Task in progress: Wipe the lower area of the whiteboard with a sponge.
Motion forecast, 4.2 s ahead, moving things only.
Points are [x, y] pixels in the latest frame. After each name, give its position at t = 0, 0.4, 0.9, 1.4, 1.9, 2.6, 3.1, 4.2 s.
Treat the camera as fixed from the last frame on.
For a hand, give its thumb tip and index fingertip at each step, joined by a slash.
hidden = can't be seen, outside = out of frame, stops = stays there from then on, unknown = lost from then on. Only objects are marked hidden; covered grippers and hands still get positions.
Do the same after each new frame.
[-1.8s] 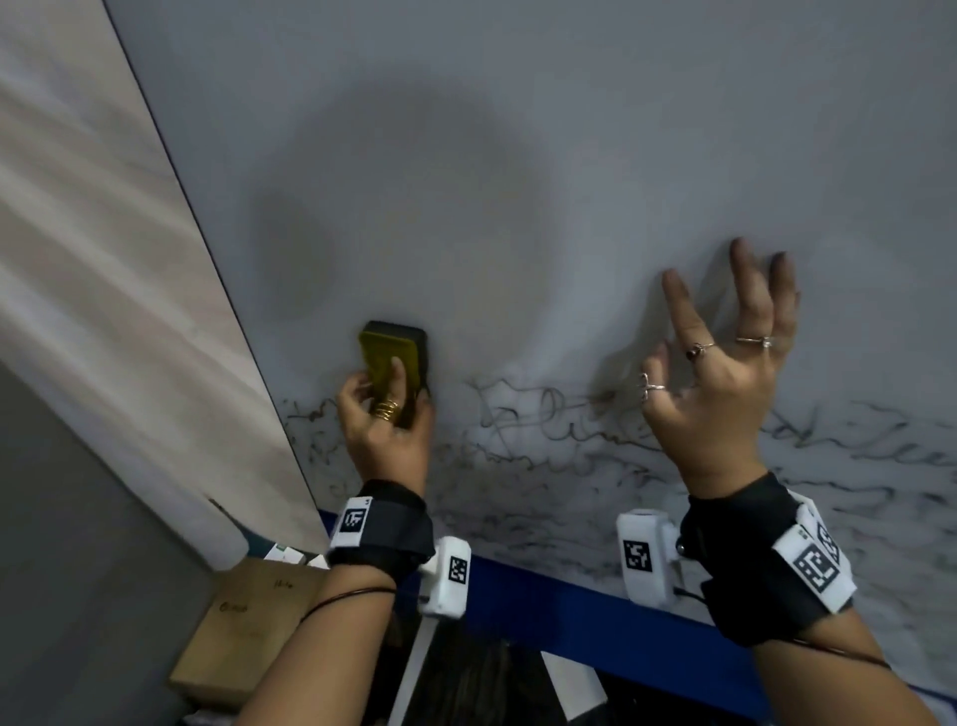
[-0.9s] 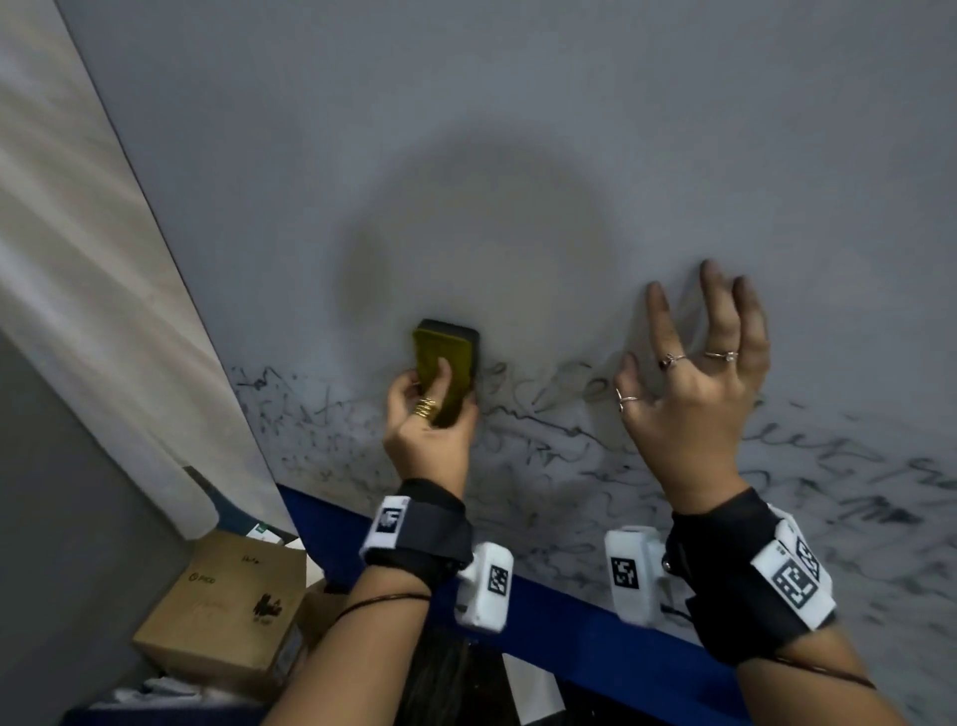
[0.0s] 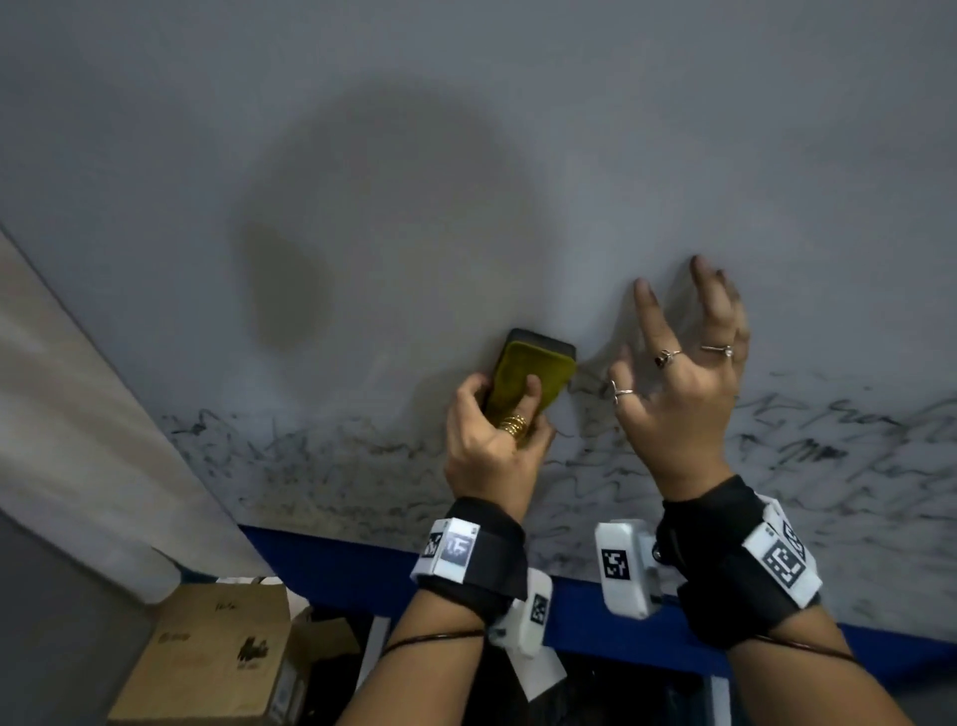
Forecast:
yellow and black sponge: [528, 380] [459, 373] [521, 390] [662, 407] [619, 394] [746, 389] [715, 390] [866, 411]
left hand: [548, 412]/[513, 372] [488, 405]/[454, 374] [537, 419]/[517, 391] [675, 447]/[660, 404] [649, 426]/[634, 381] [740, 432]/[770, 386] [729, 425]/[710, 380] [848, 446]/[897, 404]
right hand: [634, 340]/[647, 282] [655, 337]/[683, 274] [775, 337]/[797, 277] [827, 346]/[822, 296] [851, 361]/[845, 310] [934, 372]/[952, 311] outside/[954, 313] outside

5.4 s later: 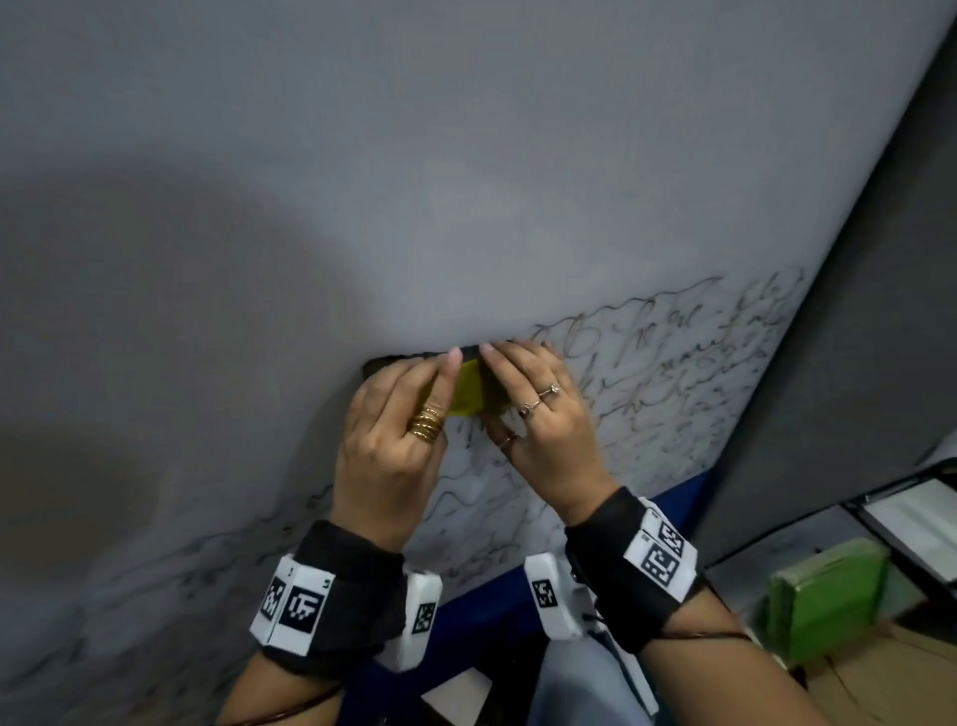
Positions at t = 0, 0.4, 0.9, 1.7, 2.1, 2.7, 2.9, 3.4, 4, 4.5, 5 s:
yellow and black sponge: [456, 383] [452, 375] [498, 351] [556, 331] [590, 322] [660, 301] [644, 313] [687, 282] [702, 280] [754, 292] [722, 326]
left hand: [425, 404]/[441, 345] [429, 385]/[446, 352] [507, 339]/[510, 335] [543, 324]/[570, 308] [569, 321]/[608, 267] [642, 305]/[698, 252] [655, 270]/[672, 211] [654, 266]/[636, 200] [654, 267]/[657, 191] [656, 268]/[645, 195] [651, 274]/[645, 194]
right hand: [486, 397]/[491, 342] [462, 404]/[482, 351] [508, 386]/[539, 335] [548, 372]/[594, 313] [575, 361]/[582, 328] [638, 344]/[648, 312] [629, 349]/[655, 300] [671, 324]/[707, 265] [689, 323]/[713, 270] [729, 328]/[755, 292] [714, 364]/[749, 315]

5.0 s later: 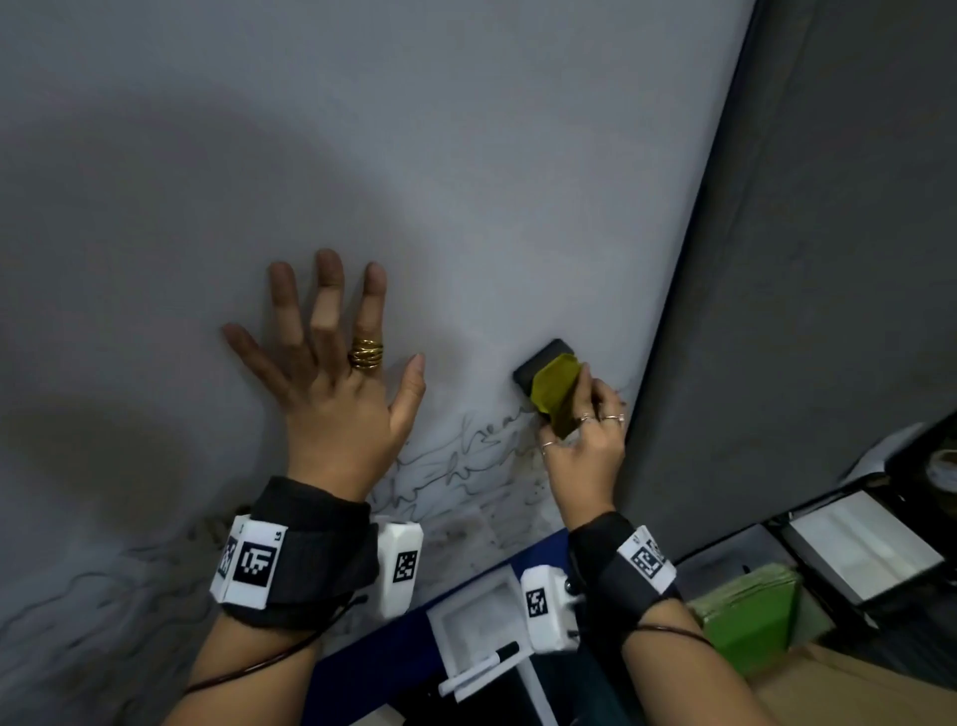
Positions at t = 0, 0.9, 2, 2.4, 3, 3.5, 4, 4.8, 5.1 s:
yellow and black sponge: [555, 383] [595, 397] [480, 416] [492, 432] [510, 443] [479, 478] [381, 520] [253, 566] [282, 580]
left hand: [410, 350]/[364, 266] [403, 362]/[368, 272] [211, 443]/[181, 363] [234, 458]/[198, 373] [221, 484]/[196, 388] [229, 489]/[198, 395] [148, 510]/[121, 415] [57, 569]/outside [92, 566]/outside
right hand: [546, 425]/[583, 371] [559, 427]/[599, 407] [434, 458]/[495, 411] [452, 471]/[501, 435] [484, 457]/[507, 464] [477, 460]/[471, 459] [360, 519]/[381, 512] [230, 619]/[250, 523] [252, 617]/[291, 516]

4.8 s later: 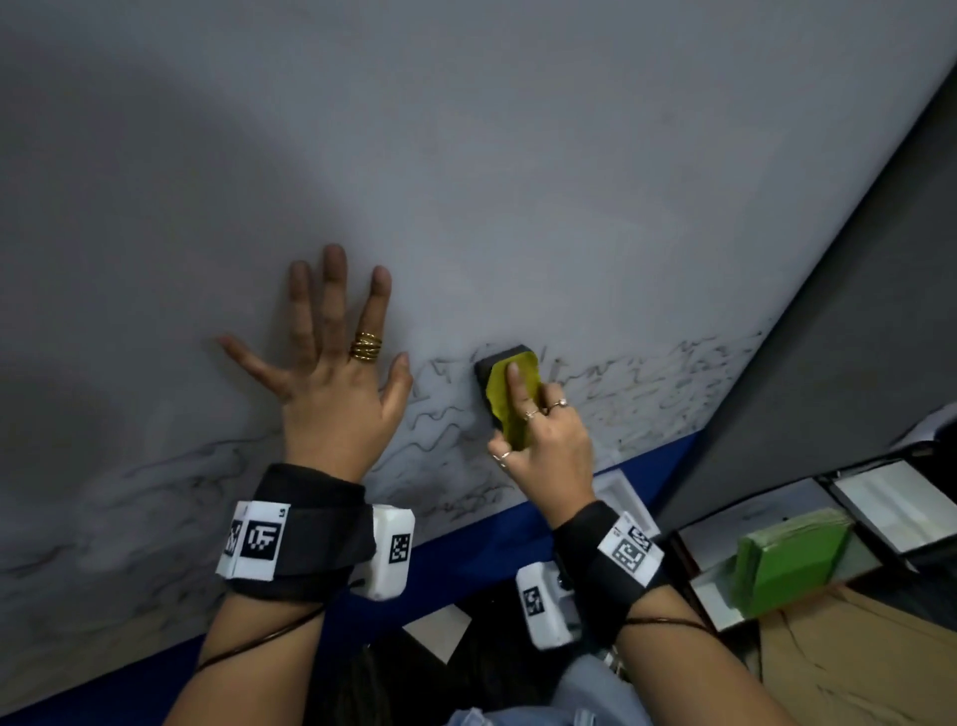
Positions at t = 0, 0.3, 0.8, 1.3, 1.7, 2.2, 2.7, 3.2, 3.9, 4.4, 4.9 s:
yellow and black sponge: [511, 394] [536, 406] [511, 404] [539, 406] [526, 409] [504, 393] [476, 391] [454, 397] [393, 418] [433, 415] [429, 442]
left hand: [405, 357]/[374, 266] [436, 357]/[379, 269] [432, 353]/[376, 269] [429, 354]/[375, 268] [430, 359]/[372, 266] [425, 366]/[370, 270] [382, 369]/[374, 271] [401, 361]/[374, 272] [300, 445]/[297, 323] [283, 448]/[290, 330] [116, 495]/[58, 361]
right hand: [492, 434]/[509, 359] [511, 433]/[541, 357] [507, 447]/[508, 373] [537, 446]/[532, 377] [525, 450]/[516, 376] [515, 433]/[491, 367] [498, 428]/[457, 374] [480, 439]/[436, 386] [428, 456]/[373, 410] [457, 453]/[410, 405] [413, 481]/[442, 384]

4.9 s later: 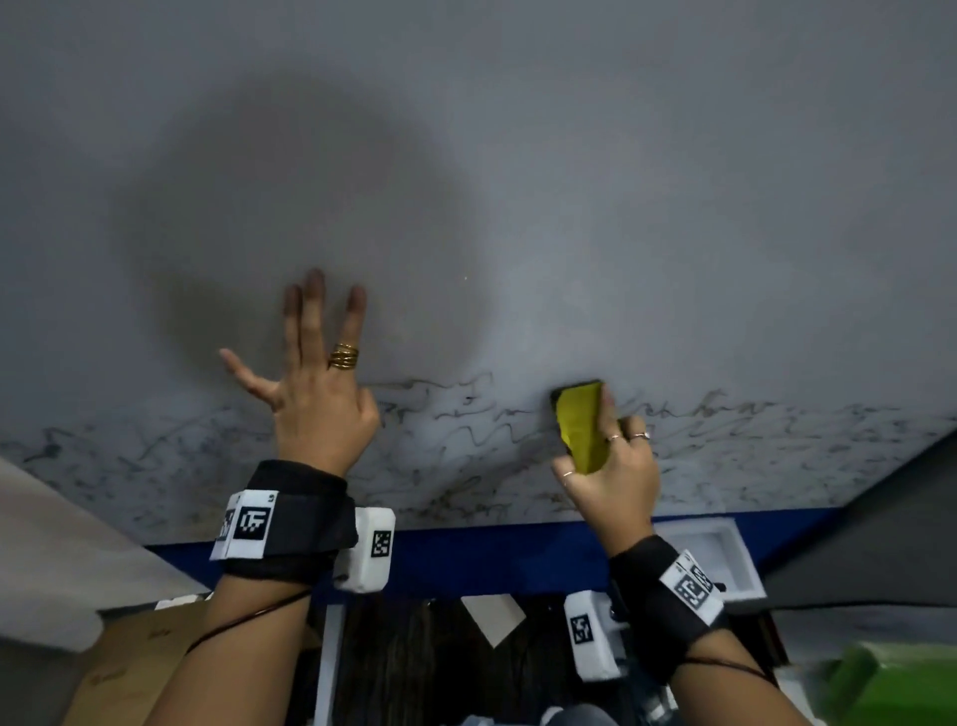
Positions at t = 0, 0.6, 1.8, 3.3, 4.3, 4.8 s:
yellow and black sponge: [582, 425] [490, 432] [409, 437] [325, 448] [250, 442] [231, 438]
left hand: [352, 395]/[356, 286] [305, 395]/[329, 303] [238, 413]/[273, 320] [197, 427]/[212, 328] outside outside
right hand: [561, 455]/[604, 378] [467, 426]/[522, 388] [384, 422]/[460, 395] [334, 511]/[308, 436] [276, 515]/[233, 467] [258, 509]/[211, 465]

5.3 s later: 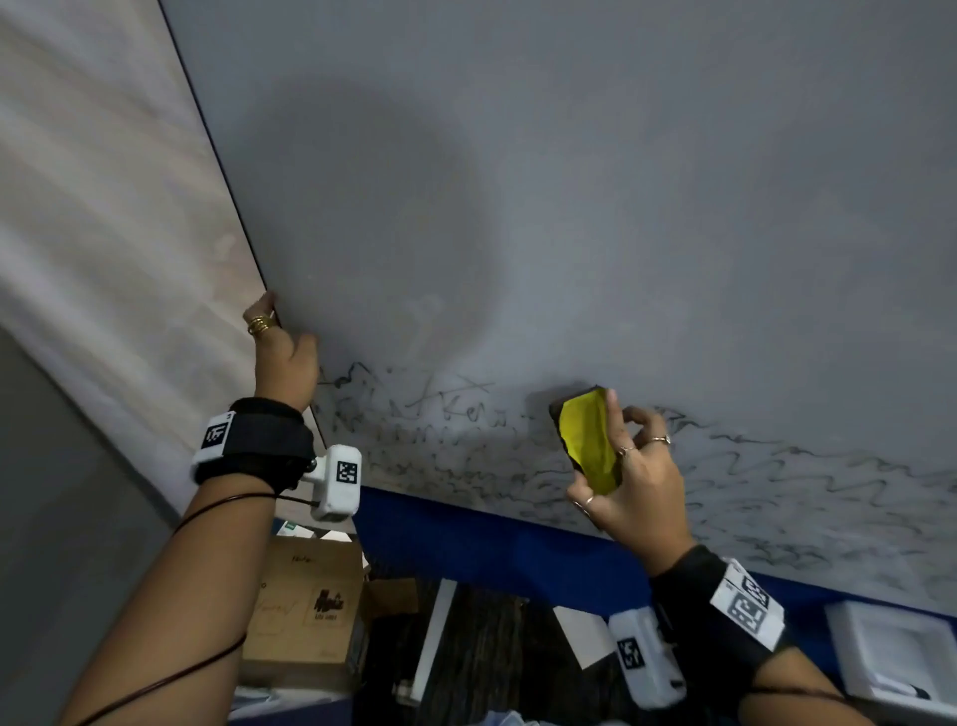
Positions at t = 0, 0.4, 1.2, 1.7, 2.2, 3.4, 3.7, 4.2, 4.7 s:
yellow and black sponge: [588, 437] [554, 427] [490, 388] [452, 404] [418, 416] [350, 386] [340, 371] [337, 362] [400, 390]
left hand: [306, 337]/[279, 295] [287, 321]/[271, 273] [274, 268]/[270, 250] [283, 275]/[268, 251] [283, 280]/[277, 261] [287, 282]/[281, 264] [291, 286]/[278, 264] stops
right hand: [576, 473]/[605, 385] [555, 455]/[567, 390] [489, 392]/[462, 374] [449, 405]/[426, 390] [419, 417]/[397, 407] [355, 394]/[338, 384] [332, 379]/[317, 364] [335, 374]/[308, 348] [404, 397]/[375, 369]

